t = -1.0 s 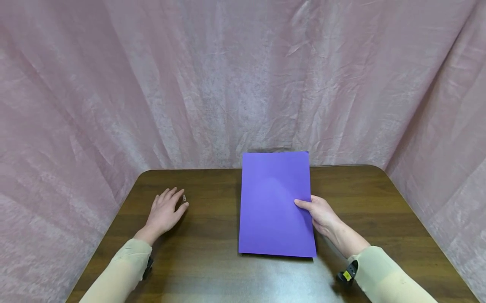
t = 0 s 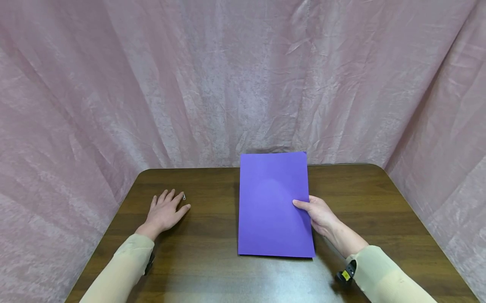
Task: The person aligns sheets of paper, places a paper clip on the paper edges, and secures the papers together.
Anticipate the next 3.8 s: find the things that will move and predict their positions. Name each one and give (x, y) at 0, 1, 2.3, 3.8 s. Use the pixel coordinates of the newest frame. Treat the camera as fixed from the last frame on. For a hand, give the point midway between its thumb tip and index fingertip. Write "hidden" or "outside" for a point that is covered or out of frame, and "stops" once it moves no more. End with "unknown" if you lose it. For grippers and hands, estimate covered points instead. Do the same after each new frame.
small silver paper clip: (184, 196) hidden hidden (215, 200)
left hand: (184, 199) (188, 200) (222, 202) (213, 201)

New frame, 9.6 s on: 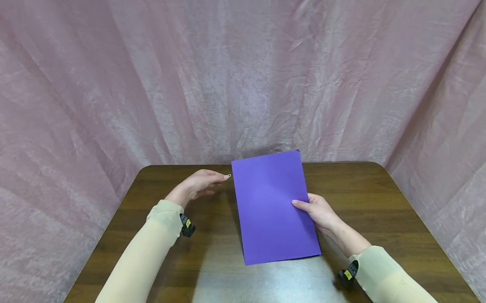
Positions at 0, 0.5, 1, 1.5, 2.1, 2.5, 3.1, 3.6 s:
small silver paper clip: (228, 176) (227, 174) (227, 174) (228, 175) (228, 175) (231, 173) (234, 169) (234, 167)
left hand: (225, 179) (225, 176) (225, 177) (225, 177) (226, 177) (226, 171) stops

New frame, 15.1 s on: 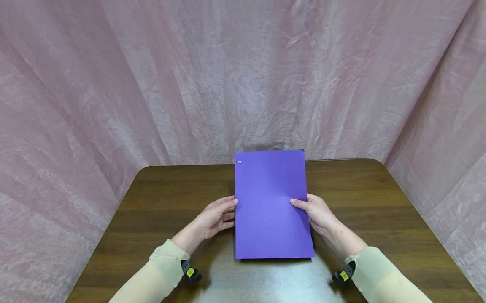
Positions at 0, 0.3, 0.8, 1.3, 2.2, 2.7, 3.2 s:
left hand: (236, 199) (242, 205) (245, 210) (244, 210) (241, 207) stops

